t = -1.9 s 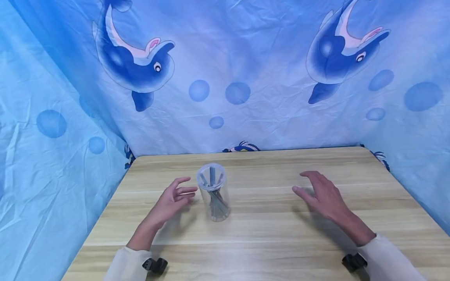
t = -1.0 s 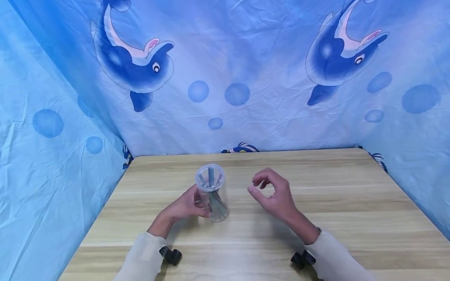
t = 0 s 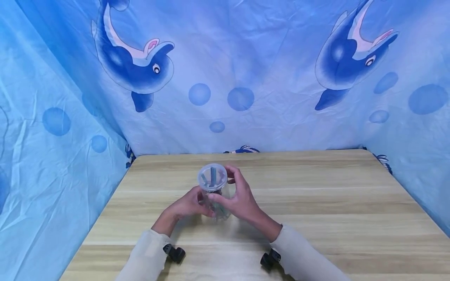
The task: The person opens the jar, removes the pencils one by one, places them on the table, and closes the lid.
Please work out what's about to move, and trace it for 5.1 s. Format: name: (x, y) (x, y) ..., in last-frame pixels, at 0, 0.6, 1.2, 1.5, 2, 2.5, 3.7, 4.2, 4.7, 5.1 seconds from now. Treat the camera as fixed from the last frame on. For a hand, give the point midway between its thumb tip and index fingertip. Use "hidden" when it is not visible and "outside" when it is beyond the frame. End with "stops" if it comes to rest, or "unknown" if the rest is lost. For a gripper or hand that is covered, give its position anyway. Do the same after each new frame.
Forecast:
left hand: (214, 203) (213, 207) (209, 211) stops
right hand: (211, 182) (209, 186) (205, 192) (205, 193) (204, 192) (205, 191) (210, 187) (213, 187) (215, 187) (216, 187)

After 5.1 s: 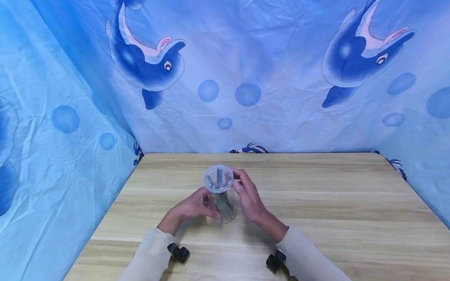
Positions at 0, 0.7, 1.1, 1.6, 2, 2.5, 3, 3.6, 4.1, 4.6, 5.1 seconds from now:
round translucent plastic lid: (219, 178) (219, 177) (219, 177) (219, 176) (218, 177) (218, 177) (219, 178) (219, 178) (219, 176) (219, 174) (224, 170)

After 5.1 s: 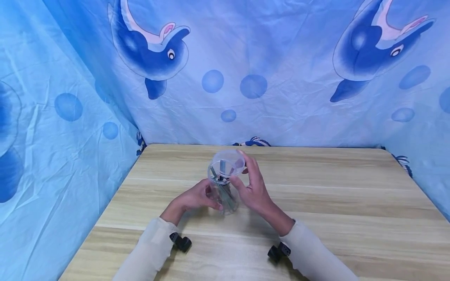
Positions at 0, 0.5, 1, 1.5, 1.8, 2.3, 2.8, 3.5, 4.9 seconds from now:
round translucent plastic lid: (228, 163) (231, 163) (236, 162) (246, 167) (248, 167) (242, 179) (230, 224) (233, 225) (229, 223)
right hand: (230, 163) (233, 163) (237, 162) (251, 165) (251, 168) (243, 185) (226, 228) (232, 232) (211, 180)

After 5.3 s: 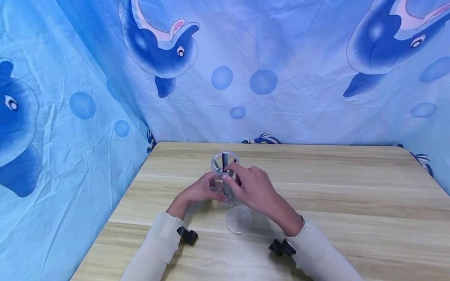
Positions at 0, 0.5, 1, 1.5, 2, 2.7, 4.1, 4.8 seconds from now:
dark blue pencil with eraser: hidden hidden hidden hidden (227, 180) (229, 180) (233, 170) (245, 156)
right hand: (220, 176) (221, 178) (221, 179) (222, 177) (222, 176) (224, 173) (233, 159) (256, 145)

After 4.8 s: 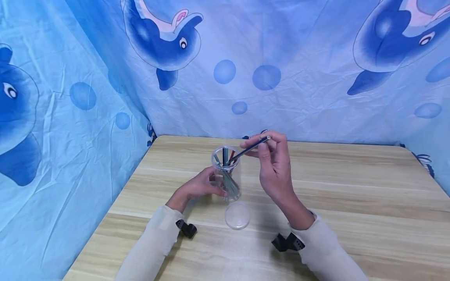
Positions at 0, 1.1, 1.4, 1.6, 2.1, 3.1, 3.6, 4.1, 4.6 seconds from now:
dark blue pencil with eraser: (245, 151) (280, 146) (275, 160) (274, 168) (263, 196) (257, 209) (255, 212) (251, 216) (251, 224)
right hand: (257, 140) (305, 128) (297, 137) (290, 143) (266, 167) (252, 181) (251, 183) (247, 187) (245, 192)

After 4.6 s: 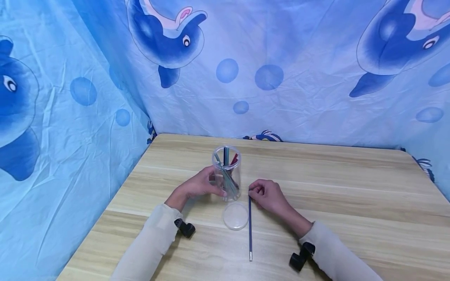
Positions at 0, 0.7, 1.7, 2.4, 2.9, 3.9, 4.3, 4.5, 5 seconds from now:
right hand: (245, 192) (247, 191) (225, 168) (217, 169) stops

